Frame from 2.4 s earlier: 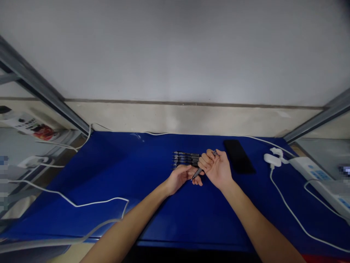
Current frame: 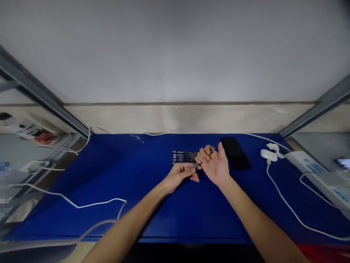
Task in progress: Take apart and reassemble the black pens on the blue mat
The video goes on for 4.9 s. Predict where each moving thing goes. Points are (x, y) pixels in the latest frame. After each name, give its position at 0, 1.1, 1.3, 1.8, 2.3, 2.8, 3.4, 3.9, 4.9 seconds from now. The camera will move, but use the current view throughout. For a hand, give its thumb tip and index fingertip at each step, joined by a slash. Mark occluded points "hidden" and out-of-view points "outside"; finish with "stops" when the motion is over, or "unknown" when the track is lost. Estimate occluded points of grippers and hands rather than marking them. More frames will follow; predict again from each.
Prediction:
black pen with red refill: (202, 161) (184, 153) (180, 161) (166, 159) (154, 158) (143, 158) stops
black pen with red refill: hidden (179, 167) (179, 167) (179, 167) (182, 169) (185, 162) stops
left hand: (196, 168)/(202, 168) (171, 146)/(175, 149) (174, 148)/(178, 147) (150, 144)/(151, 144) (146, 144)/(145, 144) (185, 163)/(186, 160) (183, 160)/(183, 158) (185, 161)/(186, 157) (184, 159)/(183, 161)
right hand: (217, 142)/(213, 154) (196, 156)/(192, 158) (182, 171)/(185, 176) (186, 165)/(189, 169) (185, 169)/(186, 168) (190, 161)/(188, 163) (189, 163)/(184, 160) (190, 162)/(185, 160) (189, 161)/(188, 156)

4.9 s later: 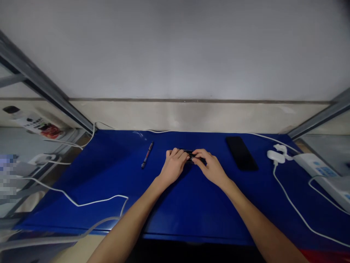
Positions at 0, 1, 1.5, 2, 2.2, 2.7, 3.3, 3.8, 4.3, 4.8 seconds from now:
black pen with red refill: (189, 159) (189, 157) (189, 156) (178, 150) (179, 152) (182, 157) (184, 153) stops
black pen grip section: hidden hidden (202, 156) (214, 148) (213, 150) (206, 158) stops
left hand: (188, 157)/(187, 160) (187, 156)/(186, 160) (187, 156)/(186, 157) (177, 148)/(176, 155) (180, 149)/(178, 155) (187, 155)/(181, 159) (180, 149)/(176, 159) stops
right hand: (194, 160)/(193, 155) (196, 158)/(193, 145) (196, 156)/(195, 154) (211, 149)/(210, 145) (209, 151)/(209, 147) (197, 154)/(197, 161) (200, 152)/(201, 158) stops

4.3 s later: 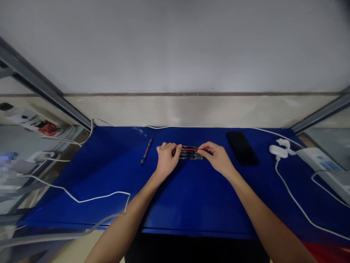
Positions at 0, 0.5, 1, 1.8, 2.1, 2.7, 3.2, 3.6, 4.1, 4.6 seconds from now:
black pen with red refill: (183, 149) (184, 150) (184, 151) (189, 154) (186, 152) (183, 149) (183, 149) (188, 152) (190, 153) (190, 154)
black pen grip section: (207, 150) (207, 151) (210, 152) (216, 147) (212, 150) (212, 143) (210, 148) (201, 153) hidden hidden
left hand: (180, 146)/(176, 156) (181, 146)/(176, 155) (181, 146)/(177, 155) (188, 153)/(185, 157) (188, 151)/(184, 154) (183, 148)/(180, 153) (183, 149)/(180, 153) (192, 156)/(188, 155) (189, 153)/(189, 152) (189, 153)/(189, 155)
right hand: (198, 150)/(199, 151) (199, 149)/(200, 153) (200, 148)/(201, 156) (194, 155)/(196, 160) (203, 146)/(200, 148) (210, 145)/(210, 144) (204, 148)/(202, 147) (199, 153)/(196, 152) (196, 153)/(196, 158) (193, 156)/(196, 160)

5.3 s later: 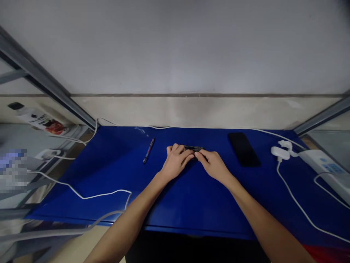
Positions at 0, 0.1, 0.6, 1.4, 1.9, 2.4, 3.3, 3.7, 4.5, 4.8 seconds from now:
black pen with red refill: (192, 153) (192, 153) (180, 144) (208, 159) (209, 164) stops
left hand: (193, 156)/(193, 154) (193, 157)/(194, 154) (178, 142)/(177, 143) (209, 172)/(204, 172) (207, 167)/(205, 174) (199, 156)/(206, 172) (197, 156)/(207, 172) stops
right hand: (196, 153)/(199, 162) (197, 153)/(201, 162) (197, 152)/(195, 144) (217, 138)/(209, 147) (215, 142)/(218, 155) stops

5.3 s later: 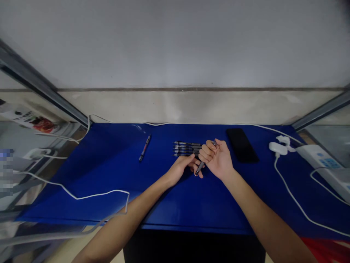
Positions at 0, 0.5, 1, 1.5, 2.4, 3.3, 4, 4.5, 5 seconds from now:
black pen with red refill: (206, 159) (206, 159) (206, 160) (206, 159) (165, 142) (148, 147) stops
left hand: (194, 153)/(204, 170) (194, 153)/(205, 170) (192, 152)/(205, 169) (203, 162)/(205, 169) (167, 133)/(167, 132) (152, 138)/(150, 139) (152, 140)/(149, 143) (152, 140)/(148, 140) (151, 140)/(147, 140)
right hand: (213, 139)/(217, 150) (213, 138)/(217, 151) (214, 139)/(218, 151) (218, 135)/(217, 149) (188, 156)/(189, 166) (192, 151)/(193, 162) (192, 151)/(193, 162) (191, 151)/(193, 162) (194, 150)/(196, 159)

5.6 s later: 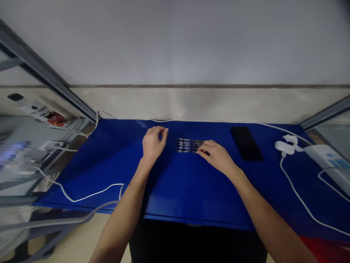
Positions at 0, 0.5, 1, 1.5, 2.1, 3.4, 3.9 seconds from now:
black pen: (190, 152) (194, 154) (194, 148) (193, 147) (194, 147) (191, 147) (177, 138)
black pen grip section: hidden hidden hidden hidden hidden (204, 146) (217, 140)
left hand: (167, 130)/(166, 132) (196, 159)/(194, 156) (192, 149)/(192, 146) (191, 147)/(189, 148) (190, 146)/(188, 149) (192, 147)/(189, 149) (178, 137)/(175, 143)
right hand: (198, 152)/(198, 154) (200, 147)/(203, 154) (198, 151)/(192, 148) (198, 149)/(192, 150) (198, 148)/(196, 149) (199, 147)/(198, 132) (215, 135)/(215, 130)

